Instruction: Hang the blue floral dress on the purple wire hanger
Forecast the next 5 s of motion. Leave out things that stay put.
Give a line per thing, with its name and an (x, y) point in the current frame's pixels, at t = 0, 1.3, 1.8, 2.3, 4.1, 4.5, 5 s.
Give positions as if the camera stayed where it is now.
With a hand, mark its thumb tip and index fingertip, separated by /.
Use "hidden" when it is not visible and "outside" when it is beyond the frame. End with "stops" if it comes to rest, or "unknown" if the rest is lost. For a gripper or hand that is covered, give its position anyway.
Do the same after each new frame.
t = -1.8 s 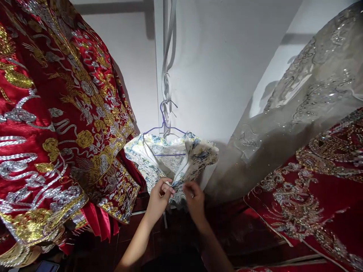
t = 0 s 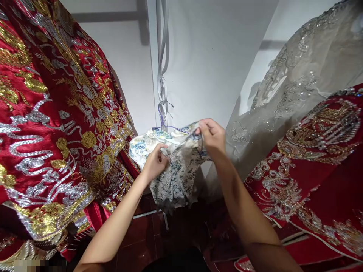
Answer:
blue floral dress: (172, 165) (151, 192) (177, 215) (170, 200) (176, 175) (175, 168) (159, 208)
purple wire hanger: (166, 128) (165, 143) (164, 139) (164, 139) (163, 127) (143, 137) (164, 166)
left hand: (170, 158)/(170, 149) (144, 179)/(143, 182) (169, 200)/(173, 188) (151, 196)/(145, 206) (137, 144)/(138, 148) (146, 134)/(144, 135) (180, 151)/(193, 165)
right hand: (200, 123)/(196, 129) (168, 174)/(166, 186) (171, 203)/(166, 195) (180, 157)/(172, 151) (210, 129)/(199, 134) (215, 145)/(196, 147) (189, 159)/(185, 155)

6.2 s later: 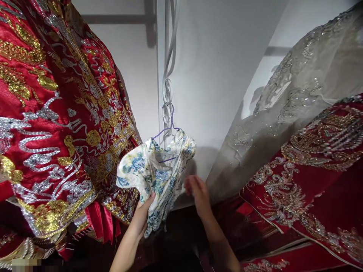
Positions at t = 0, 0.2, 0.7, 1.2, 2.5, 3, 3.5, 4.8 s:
blue floral dress: (159, 175) (158, 178) (155, 188) (179, 167) (164, 170) (184, 203) (185, 214) (181, 164)
left hand: (155, 192)/(153, 185) (159, 196)/(159, 189) (139, 194)/(128, 190) (175, 188)/(176, 191) (115, 158)/(119, 157) (175, 187)/(175, 196) (183, 205)/(186, 201) (132, 146)/(136, 142)
right hand: (193, 177)/(190, 181) (173, 180)/(175, 189) (173, 180)/(176, 189) (178, 175)/(178, 182) (173, 184)/(177, 193) unknown

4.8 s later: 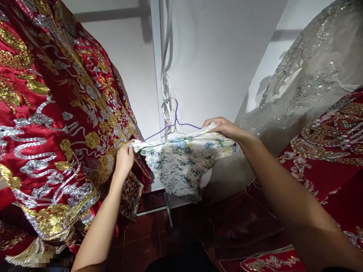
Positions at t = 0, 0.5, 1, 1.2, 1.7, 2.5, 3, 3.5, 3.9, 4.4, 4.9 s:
blue floral dress: (183, 162) (182, 171) (178, 201) (175, 219) (177, 188) (178, 174) (171, 162) (175, 170) (176, 174) (188, 169) (182, 177)
purple wire hanger: (176, 128) (175, 127) (175, 155) (171, 170) (162, 152) (162, 140) stops
left hand: (132, 146)/(137, 142) (148, 130)/(148, 127) (175, 153)/(181, 155) (175, 173)/(177, 170) (153, 150)/(151, 145) (179, 184)/(180, 192) (182, 175)/(173, 173) (174, 129)/(161, 123) (172, 140)/(164, 132) (175, 155)/(175, 144) (148, 154)/(148, 144)
right hand: (204, 133)/(203, 131) (217, 138)/(219, 143) unknown

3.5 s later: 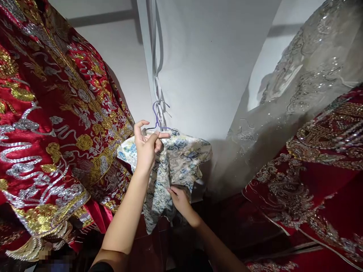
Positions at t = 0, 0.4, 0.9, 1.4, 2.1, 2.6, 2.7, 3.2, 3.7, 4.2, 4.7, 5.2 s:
blue floral dress: (166, 172) (164, 176) (176, 172) (174, 179) (165, 207) (168, 195) (163, 194) (163, 183) (157, 186) (176, 183) (176, 174) (172, 167)
purple wire hanger: (159, 127) (159, 127) (159, 127) (159, 127) (159, 127) (159, 127) (159, 127) (159, 127) (159, 127) (167, 134) (159, 132) (151, 124)
left hand: (161, 132)/(149, 126) (160, 142)/(153, 135) (166, 157)/(167, 146) (140, 156)/(141, 146) (158, 199)/(159, 190) (146, 202)/(142, 214) (137, 201)/(135, 209) (126, 169)/(133, 163) (138, 153)/(141, 153) (140, 141)/(145, 138) (140, 142)/(142, 149) (129, 139)/(131, 136)
right hand: (170, 190)/(168, 194) (165, 142)/(163, 145) (214, 146)/(214, 155) (208, 172)/(208, 175) (165, 184)/(167, 191) (179, 151)/(176, 148) (175, 154)/(176, 158) (183, 158)/(187, 163) (178, 166)/(175, 165) (211, 149)/(213, 138) unknown

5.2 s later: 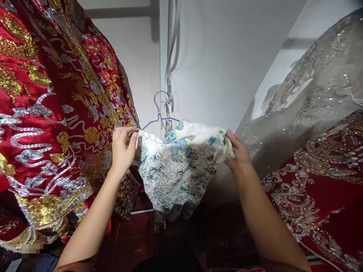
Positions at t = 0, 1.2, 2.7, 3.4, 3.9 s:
blue floral dress: (179, 168) (177, 184) (170, 173) (175, 175) (169, 168)
purple wire hanger: (161, 122) (191, 122) (172, 134) stops
left hand: (137, 136)/(139, 133) (146, 166)/(149, 166) (169, 186)/(169, 187) (174, 157)/(174, 148) (174, 146)/(174, 150)

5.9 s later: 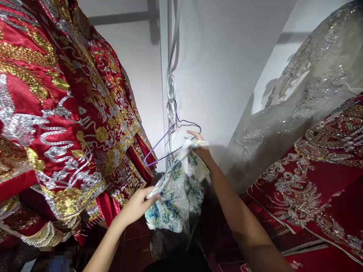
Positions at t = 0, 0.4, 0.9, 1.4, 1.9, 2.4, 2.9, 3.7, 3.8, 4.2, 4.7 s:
blue floral dress: (179, 195) (172, 186) (176, 178) (198, 176) (194, 176) (212, 179) (177, 198) (185, 161) (185, 164) (182, 162) (174, 165)
purple wire hanger: (172, 138) (172, 138) (172, 138) (183, 127) (179, 127) (182, 144) (173, 163) (172, 122) (173, 125) (173, 130) (173, 130)
left hand: (161, 196)/(158, 202) (145, 177)/(145, 178) (150, 145)/(158, 136) (158, 137)/(156, 134) (155, 140)/(154, 139) (184, 136)/(193, 137) (177, 161)/(177, 173) (174, 163)/(175, 153) (177, 167)/(179, 158) (181, 179)/(182, 184) (184, 158)/(173, 160)
right hand: (189, 147)/(187, 144) (192, 152)/(195, 155) (201, 154)/(205, 142) (235, 137)/(233, 140) (232, 133)/(221, 139) (247, 186)/(229, 168) (207, 161)/(201, 151) (218, 122)/(215, 124) (222, 128)/(220, 129) (228, 151)/(230, 149) (183, 183)/(181, 187)

